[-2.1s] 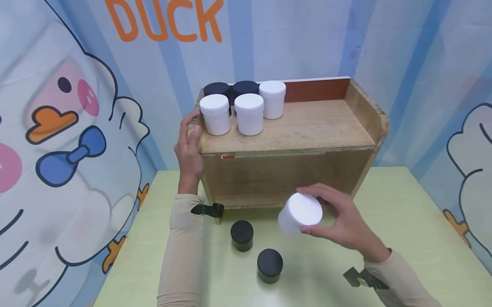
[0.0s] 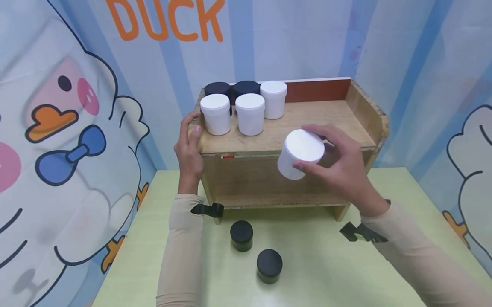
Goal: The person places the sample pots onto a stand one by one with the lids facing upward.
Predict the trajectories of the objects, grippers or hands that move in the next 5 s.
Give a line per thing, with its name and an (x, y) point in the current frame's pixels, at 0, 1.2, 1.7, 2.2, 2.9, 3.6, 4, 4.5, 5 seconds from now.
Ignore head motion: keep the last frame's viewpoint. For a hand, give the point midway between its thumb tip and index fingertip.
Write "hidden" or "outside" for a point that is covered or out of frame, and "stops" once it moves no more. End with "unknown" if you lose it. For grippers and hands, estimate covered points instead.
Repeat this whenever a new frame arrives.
white sample pot: (301, 153) (298, 126) (293, 120) (289, 118) (285, 117) stops
right hand: (295, 147) (289, 116) (285, 112) (281, 110) (279, 109) (278, 109) (279, 109) (279, 108) (286, 101)

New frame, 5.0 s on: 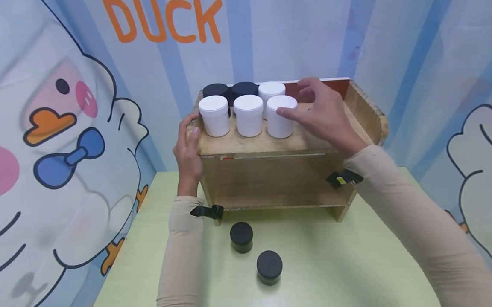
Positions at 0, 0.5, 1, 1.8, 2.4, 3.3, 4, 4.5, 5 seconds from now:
right hand: (284, 102) (289, 100) (280, 139) (271, 198) (266, 222) (264, 245) (267, 257) stops

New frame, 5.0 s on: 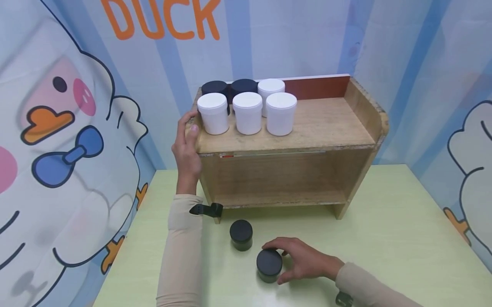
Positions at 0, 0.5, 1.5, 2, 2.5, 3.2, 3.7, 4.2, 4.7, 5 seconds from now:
black sample pot: (269, 265) (270, 266) (270, 266) (270, 266) (274, 257) (281, 246) (280, 242) (280, 240) (278, 237) (277, 236)
right hand: (268, 256) (268, 256) (267, 255) (267, 255) (271, 246) (276, 236) (277, 233) (276, 231) (275, 228) (274, 226)

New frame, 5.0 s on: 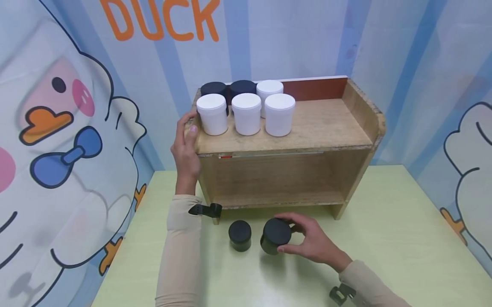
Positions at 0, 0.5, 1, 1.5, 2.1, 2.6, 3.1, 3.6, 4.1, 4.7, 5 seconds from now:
black sample pot: (276, 236) (275, 233) (274, 230) (275, 227) (277, 218) (277, 213) (279, 208) (281, 201) (285, 196) (289, 189) (291, 186)
right hand: (273, 227) (273, 224) (273, 221) (274, 218) (277, 210) (277, 205) (278, 201) (281, 194) (284, 190) (288, 183) (290, 181)

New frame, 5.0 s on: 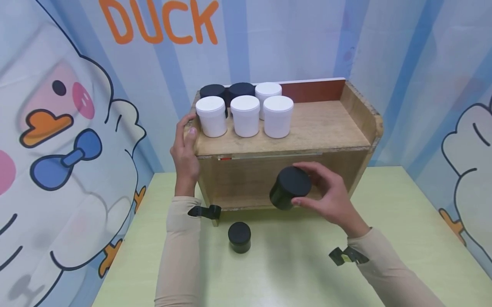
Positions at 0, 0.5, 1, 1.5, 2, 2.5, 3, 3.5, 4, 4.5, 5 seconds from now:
black sample pot: (290, 188) (294, 180) (297, 176) (299, 171) (300, 166) (303, 159) (303, 154) (306, 147) (308, 141) (312, 134) (313, 129)
right hand: (289, 182) (292, 175) (295, 169) (297, 164) (298, 158) (299, 152) (299, 147) (302, 140) (304, 134) (305, 128) (308, 121)

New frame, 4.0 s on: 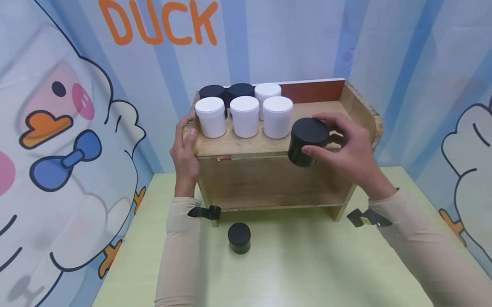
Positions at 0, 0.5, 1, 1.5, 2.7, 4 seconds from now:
black sample pot: (307, 142) (311, 135) (313, 129) (313, 126) (312, 116) (309, 106)
right hand: (303, 134) (304, 128) (308, 121) (307, 118) (307, 107) (304, 97)

